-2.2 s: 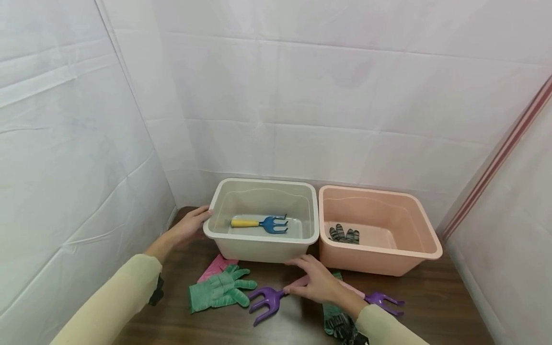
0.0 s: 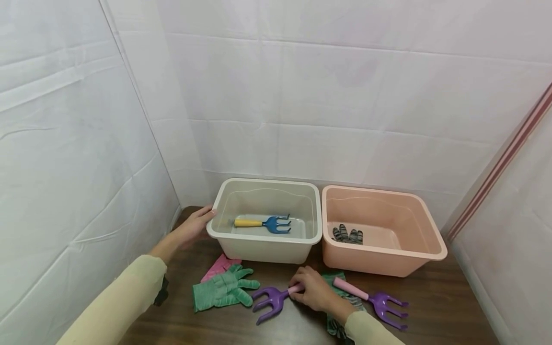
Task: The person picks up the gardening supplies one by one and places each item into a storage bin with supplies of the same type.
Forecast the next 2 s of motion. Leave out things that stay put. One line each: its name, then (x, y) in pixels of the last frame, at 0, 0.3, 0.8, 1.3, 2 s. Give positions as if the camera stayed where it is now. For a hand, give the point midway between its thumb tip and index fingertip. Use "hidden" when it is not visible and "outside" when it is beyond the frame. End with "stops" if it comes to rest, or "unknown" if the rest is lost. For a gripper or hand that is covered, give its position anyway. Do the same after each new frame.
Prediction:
purple hand rake with pink handle: (284, 294) (282, 293) (279, 291) (277, 287) (274, 283)
right hand: (284, 286) (283, 287) (281, 286) (278, 281) (276, 278)

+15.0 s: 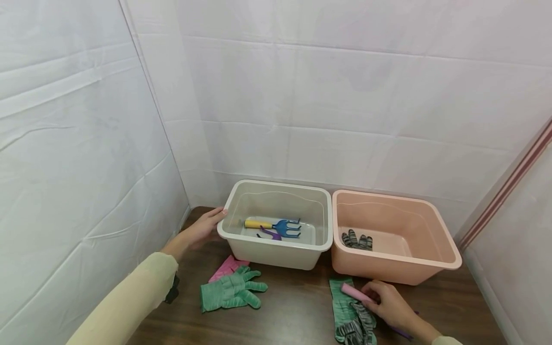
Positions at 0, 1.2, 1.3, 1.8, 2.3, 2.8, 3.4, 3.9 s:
purple hand rake with pink handle: (377, 306) (377, 304) (377, 302) (374, 297) (364, 298) (353, 295) (337, 282) (330, 266)
right hand: (351, 291) (353, 292) (353, 291) (349, 285) (336, 289) (325, 288) (310, 276) (304, 261)

